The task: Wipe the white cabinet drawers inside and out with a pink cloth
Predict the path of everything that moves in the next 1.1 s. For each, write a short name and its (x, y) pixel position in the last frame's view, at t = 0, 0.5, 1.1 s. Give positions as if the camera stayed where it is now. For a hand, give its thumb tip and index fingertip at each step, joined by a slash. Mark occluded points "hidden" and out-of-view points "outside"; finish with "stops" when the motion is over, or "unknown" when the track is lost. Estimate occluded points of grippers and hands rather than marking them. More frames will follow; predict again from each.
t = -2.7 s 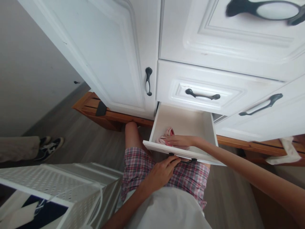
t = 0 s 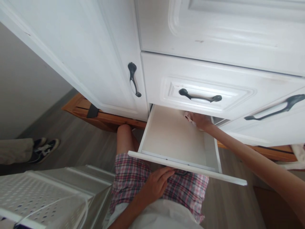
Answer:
pink cloth: (190, 118) (195, 159) (147, 147)
right hand: (192, 122)/(191, 117) (203, 158)/(191, 155) (147, 149)/(148, 145)

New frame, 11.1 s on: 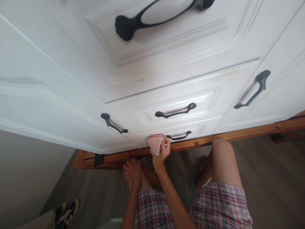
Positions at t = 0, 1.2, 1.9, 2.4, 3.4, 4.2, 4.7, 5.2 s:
pink cloth: (156, 144) (204, 133) (201, 141) hidden hidden (145, 105) (153, 148) (184, 132)
white drawer with black handle: (175, 107) (175, 107) (175, 107) (175, 107) (176, 128) (190, 153) (200, 150) (200, 150)
left hand: (137, 159)/(128, 160) (138, 158)/(130, 160) (137, 159)/(131, 160) (140, 144)/(143, 139) (185, 159)/(187, 154) outside/(210, 228) unknown
right hand: (158, 142)/(158, 137) (202, 128)/(209, 125) (201, 136)/(201, 132) unknown

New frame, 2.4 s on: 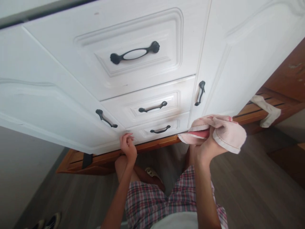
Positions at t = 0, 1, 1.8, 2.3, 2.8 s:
pink cloth: hidden hidden (132, 106) (136, 136) (159, 123)
white drawer with black handle: (152, 104) (153, 120) (164, 138) (171, 136) (171, 136)
left hand: (127, 138)/(131, 134) (155, 135)/(156, 131) (161, 178)/(165, 168) unknown

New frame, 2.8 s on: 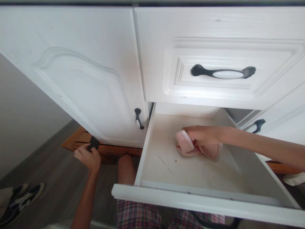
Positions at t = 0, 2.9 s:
pink cloth: (193, 145) (195, 118)
left hand: (93, 148)/(91, 145) (96, 153)/(88, 151)
right hand: (193, 144)/(191, 145) (205, 118)/(195, 115)

